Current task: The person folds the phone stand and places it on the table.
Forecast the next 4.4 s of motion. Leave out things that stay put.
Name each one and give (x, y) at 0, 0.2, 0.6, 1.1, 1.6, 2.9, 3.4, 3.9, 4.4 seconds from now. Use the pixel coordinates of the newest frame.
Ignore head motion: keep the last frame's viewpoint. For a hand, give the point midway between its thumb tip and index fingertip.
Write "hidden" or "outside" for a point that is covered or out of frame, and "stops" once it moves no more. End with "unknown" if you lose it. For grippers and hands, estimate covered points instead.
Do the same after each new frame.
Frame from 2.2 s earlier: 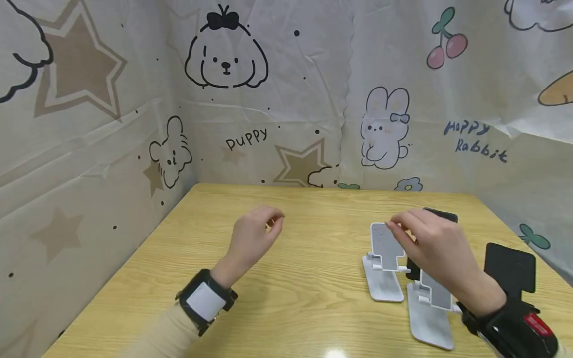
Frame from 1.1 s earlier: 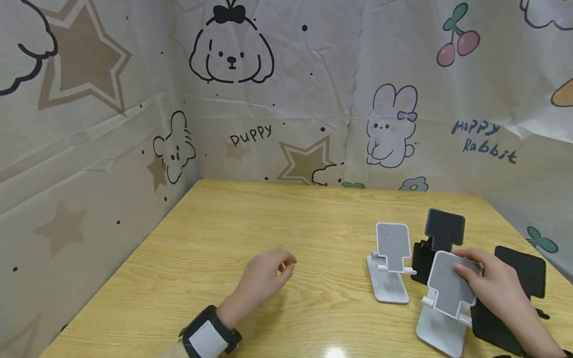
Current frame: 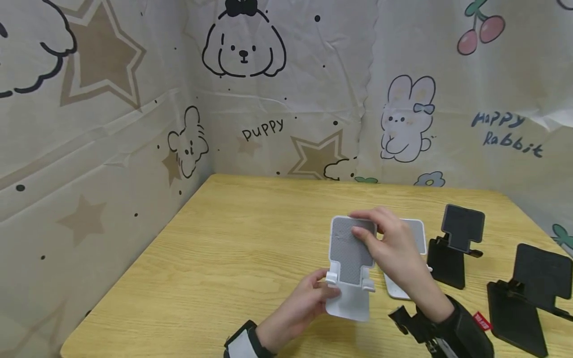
white folding phone stand: (350, 266) (347, 266) (345, 264) (346, 263) (347, 267) (339, 266) (333, 262) (327, 258) (333, 262)
left hand: (333, 279) (331, 278) (330, 279) (329, 279) (331, 281) (318, 265) (315, 256) (307, 251) (313, 253)
right hand: (344, 222) (341, 218) (339, 227) (338, 224) (337, 228) (345, 235) (338, 248) (332, 251) (337, 263)

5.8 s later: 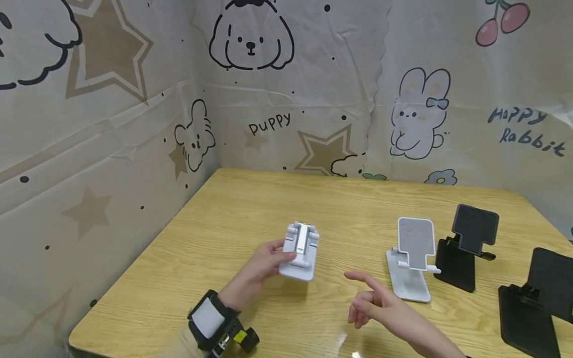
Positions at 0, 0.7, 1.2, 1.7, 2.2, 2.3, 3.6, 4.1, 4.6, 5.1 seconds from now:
white folding phone stand: (300, 251) (256, 237) (251, 238) stops
white folding phone stand: (413, 259) (413, 259) (413, 259) (413, 259) (413, 259) (413, 259) (372, 252) (351, 270) (349, 273) (350, 277)
left hand: (288, 246) (245, 233) (242, 238) (241, 238) (250, 232) (257, 238) (323, 260) (333, 279) (332, 286) (333, 289)
right hand: (340, 281) (376, 278) (376, 281) (387, 271) (424, 218) (425, 219) (382, 221) (359, 235) (346, 237) (346, 241)

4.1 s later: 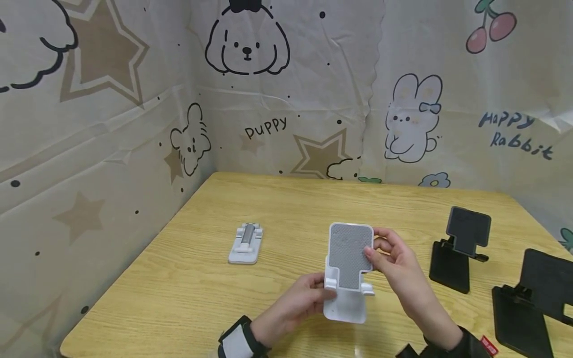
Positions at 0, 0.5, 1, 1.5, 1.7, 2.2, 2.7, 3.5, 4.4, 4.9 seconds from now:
white folding phone stand: (348, 272) (346, 275) (348, 279) (352, 287) (353, 288) (341, 274) (338, 273) (335, 268) (335, 258) (340, 261)
left hand: (330, 282) (329, 289) (330, 292) (336, 299) (337, 300) (322, 278) (316, 272) (315, 262) (315, 255) (320, 253)
right hand: (355, 238) (343, 240) (343, 244) (345, 248) (345, 248) (355, 243) (353, 245) (347, 257) (346, 258) (342, 268)

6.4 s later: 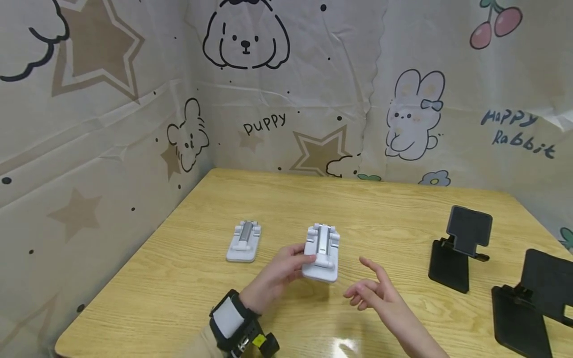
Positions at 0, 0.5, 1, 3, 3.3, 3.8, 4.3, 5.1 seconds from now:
white folding phone stand: (321, 253) (306, 251) stops
black folding phone stand: (460, 248) (460, 248) (460, 248) hidden (462, 241) (432, 212) (361, 277) (359, 275)
left hand: (308, 248) (295, 247) (292, 247) (298, 268) (302, 269) (315, 258) (337, 284) (335, 286)
right hand: (348, 265) (359, 269) (358, 274) unknown

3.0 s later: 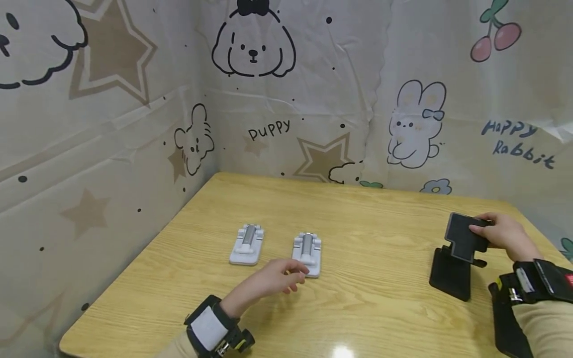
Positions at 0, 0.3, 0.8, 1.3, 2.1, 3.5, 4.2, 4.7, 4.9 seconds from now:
black folding phone stand: hidden (463, 249) (433, 219) (363, 281) (361, 278) (366, 283) (357, 271) (346, 275) (343, 278)
left hand: (301, 271) (305, 273) (317, 262) (339, 288) (337, 290) (344, 296) (333, 282) (324, 277) (324, 274)

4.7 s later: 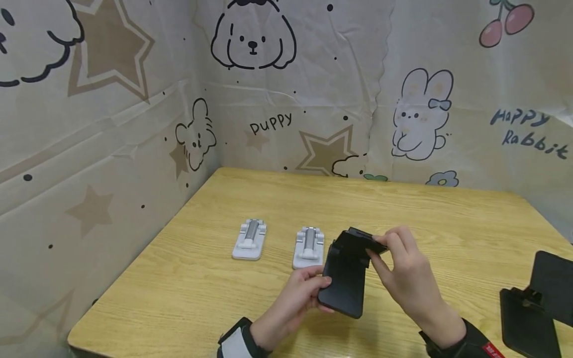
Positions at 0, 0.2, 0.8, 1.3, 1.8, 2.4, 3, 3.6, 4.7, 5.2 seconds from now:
black folding phone stand: (349, 270) (346, 273) (349, 262) (347, 257) (352, 264) (354, 266) (360, 266) (362, 256) stops
left hand: (327, 271) (327, 269) (329, 260) (327, 251) (335, 257) (337, 261) (349, 261) (347, 255) (348, 254) unknown
right hand: (362, 245) (358, 251) (351, 270) (354, 264) (357, 270) (357, 277) (389, 276) (461, 277) (496, 276) unknown

